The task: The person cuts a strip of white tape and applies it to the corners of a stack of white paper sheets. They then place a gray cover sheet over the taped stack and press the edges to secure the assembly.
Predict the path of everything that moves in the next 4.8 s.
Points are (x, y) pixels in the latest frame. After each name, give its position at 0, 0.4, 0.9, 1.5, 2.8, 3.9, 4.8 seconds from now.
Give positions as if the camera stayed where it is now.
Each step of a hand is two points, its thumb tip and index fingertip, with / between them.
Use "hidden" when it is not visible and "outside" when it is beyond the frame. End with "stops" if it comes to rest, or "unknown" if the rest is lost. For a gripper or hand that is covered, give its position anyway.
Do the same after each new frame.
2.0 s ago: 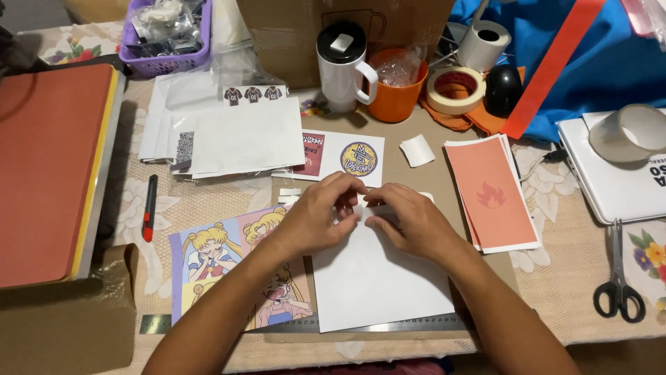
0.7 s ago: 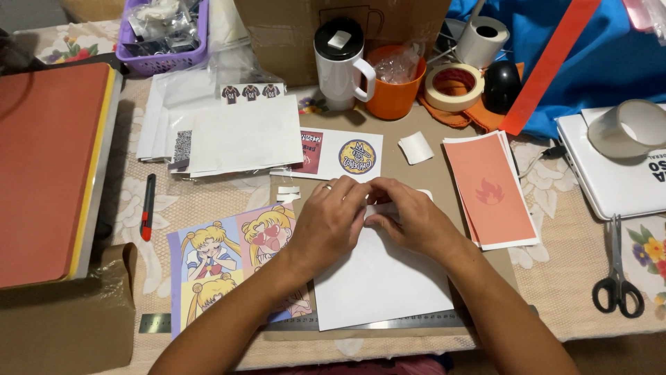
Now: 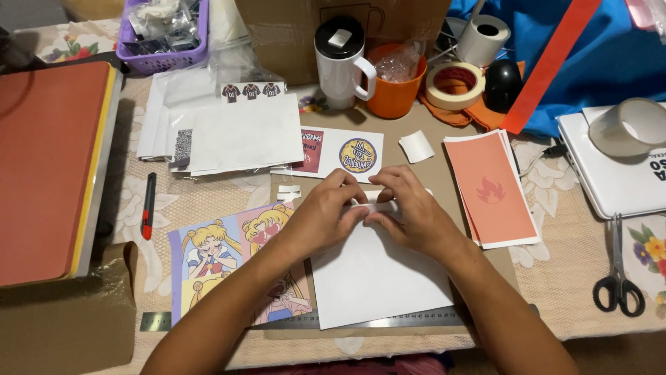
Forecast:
gray pad backed with a white paper sheet: (379, 257) (379, 257) (378, 257) (378, 257) (379, 238) (381, 240) (382, 244)
left hand: (366, 211)/(363, 206) (365, 209)/(362, 215) (371, 206)/(360, 211) (365, 215)/(367, 200) (321, 202)/(321, 184) (316, 210)/(320, 186) (290, 195)/(291, 193)
right hand: (370, 214)/(370, 177) (372, 215)/(371, 181) (370, 221)/(370, 180) (399, 213)/(397, 193) (426, 188)/(422, 178) (427, 196)/(425, 181) (392, 204)/(400, 177)

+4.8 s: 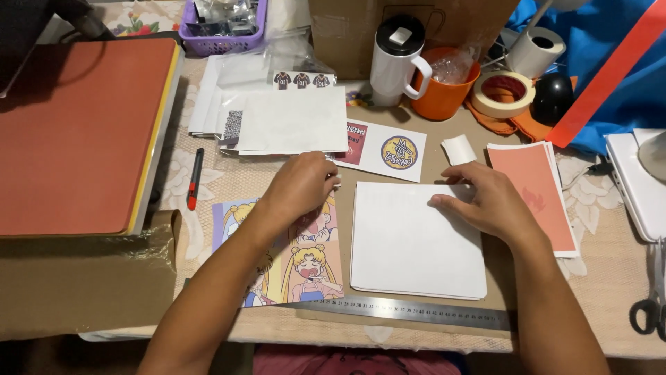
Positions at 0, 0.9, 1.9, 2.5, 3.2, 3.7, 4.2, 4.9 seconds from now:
curled white tape strip: (336, 184) (406, 202) (407, 205) (464, 177) (475, 169) (495, 236) (501, 263) (490, 239)
left hand: (332, 181)/(333, 180) (399, 199)/(405, 201) (402, 208)/(405, 210) (461, 125)/(447, 127) (456, 135)/(467, 136) (409, 215)/(408, 185) (418, 212)/(410, 185) (420, 210)/(426, 186)
right hand: (435, 200)/(444, 175) (410, 205)/(408, 204) (406, 214)/(409, 211) (473, 168)/(472, 176) (485, 162)/(479, 160) (511, 234)/(490, 232) (513, 259)/(492, 252) (499, 229)/(460, 223)

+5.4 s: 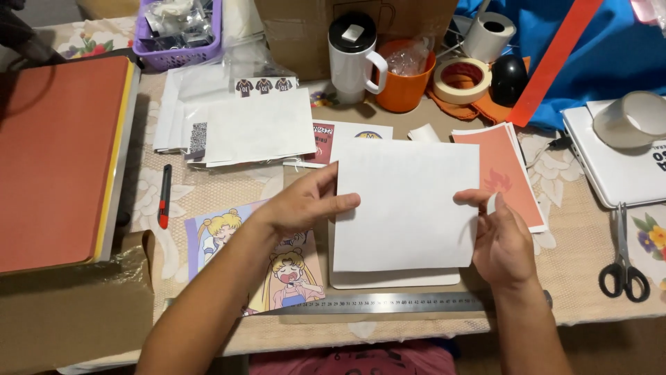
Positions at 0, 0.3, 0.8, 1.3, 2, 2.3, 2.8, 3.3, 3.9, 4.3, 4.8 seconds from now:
gray pad backed with a white paper sheet: (407, 205) (397, 215) (388, 222) (380, 223) (407, 209) (408, 241) (392, 225) (386, 230) (396, 225) (395, 224) (376, 220)
short white tape strip: hidden hidden hidden hidden hidden (440, 238) (432, 258) (415, 259) (426, 250) (427, 261) (383, 266)
curled white tape strip: (491, 203) (471, 199) (437, 186) (437, 258) (496, 257) (447, 310) (424, 305) (405, 301) (426, 292) (409, 306) (382, 316)
left hand: (359, 199)/(374, 173) (359, 208)/(359, 188) (367, 220)/(368, 216) (362, 219)/(363, 203) (367, 250)/(382, 214) (376, 263)/(398, 235) (388, 267)/(396, 256) (360, 263)/(382, 253) (345, 236)/(357, 233) (329, 217)/(334, 206) (359, 264)/(344, 311)
right hand: (504, 199)/(462, 197) (485, 194)/(454, 191) (449, 179)/(437, 172) (447, 254)/(434, 241) (513, 250)/(483, 223) (465, 314)/(460, 262) (419, 286)/(438, 253) (407, 296)/(423, 272) (434, 290)/(432, 258) (421, 309)/(430, 273) (390, 316)/(389, 280)

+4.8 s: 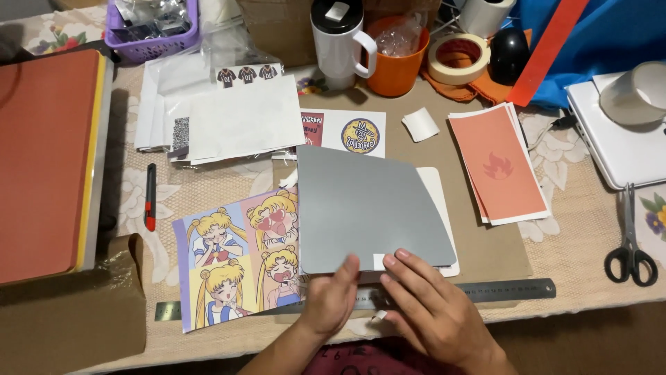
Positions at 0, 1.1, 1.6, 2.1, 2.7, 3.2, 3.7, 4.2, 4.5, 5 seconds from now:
left hand: (355, 259)/(340, 308) (353, 262)/(323, 305) (357, 257)/(326, 298) (345, 247)/(346, 260) (360, 248)/(354, 230) (362, 244)/(363, 236) (364, 245)/(365, 237) (363, 244)/(361, 232) stops

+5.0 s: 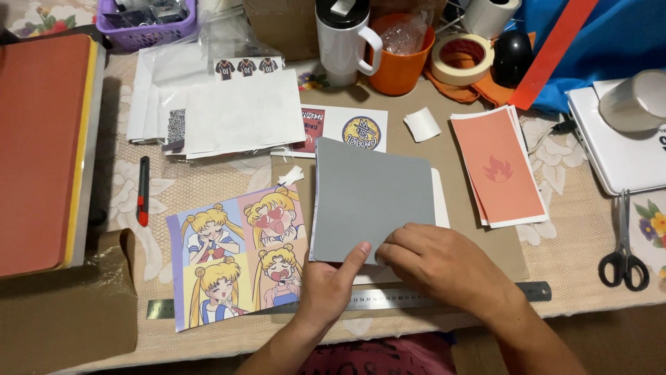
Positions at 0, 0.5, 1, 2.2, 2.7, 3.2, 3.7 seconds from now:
right hand: (391, 253)/(385, 255) (387, 252)/(393, 253) (387, 251)/(387, 248) (387, 249)/(383, 247) (392, 265)/(397, 253) (394, 271)/(392, 264) (398, 266)/(395, 260)

